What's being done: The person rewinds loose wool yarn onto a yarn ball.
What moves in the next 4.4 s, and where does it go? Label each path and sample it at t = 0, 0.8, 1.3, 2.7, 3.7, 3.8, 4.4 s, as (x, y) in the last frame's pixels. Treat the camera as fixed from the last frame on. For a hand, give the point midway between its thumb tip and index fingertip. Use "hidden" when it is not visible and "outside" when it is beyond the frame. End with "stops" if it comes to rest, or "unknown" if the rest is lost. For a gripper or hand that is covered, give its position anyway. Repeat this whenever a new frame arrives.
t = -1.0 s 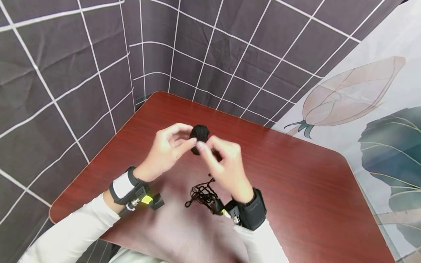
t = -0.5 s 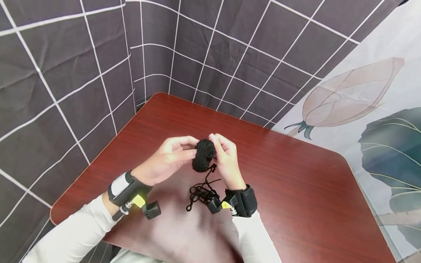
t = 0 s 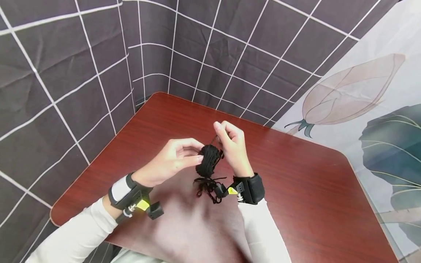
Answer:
black yarn ball: (208, 160) (200, 137) (207, 154) (211, 160) (206, 141) (202, 132) (208, 164)
left hand: (208, 157) (199, 134) (206, 148) (210, 152) (206, 138) (202, 131) (207, 158)
right hand: (220, 134) (201, 162) (209, 144) (224, 141) (213, 145) (210, 151) (219, 143)

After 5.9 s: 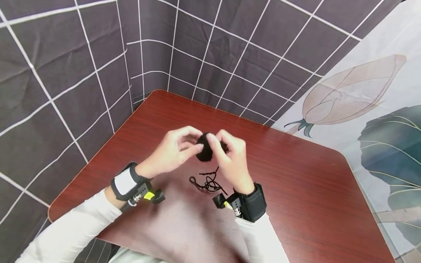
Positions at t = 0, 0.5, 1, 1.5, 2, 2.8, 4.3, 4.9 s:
black yarn ball: (205, 147) (203, 132) (207, 156) (203, 131) (210, 159) (212, 164) (205, 138) (208, 142)
left hand: (206, 142) (201, 130) (208, 149) (202, 130) (208, 152) (211, 157) (205, 138) (205, 137)
right hand: (214, 144) (211, 148) (215, 141) (207, 156) (218, 140) (222, 139) (208, 156) (208, 148)

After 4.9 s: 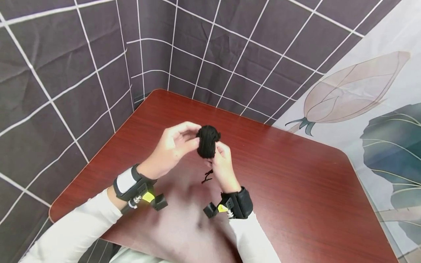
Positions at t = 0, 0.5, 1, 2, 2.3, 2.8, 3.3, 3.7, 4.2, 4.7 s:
black yarn ball: (208, 141) (208, 153) (203, 131) (200, 129) (205, 148) (207, 151) (205, 146) (210, 144) (203, 160) (201, 162)
left hand: (205, 136) (208, 148) (202, 130) (198, 127) (205, 142) (206, 148) (206, 144) (212, 145) (205, 159) (202, 162)
right hand: (208, 147) (219, 141) (208, 157) (200, 156) (208, 142) (215, 134) (210, 139) (216, 143) (209, 164) (207, 167)

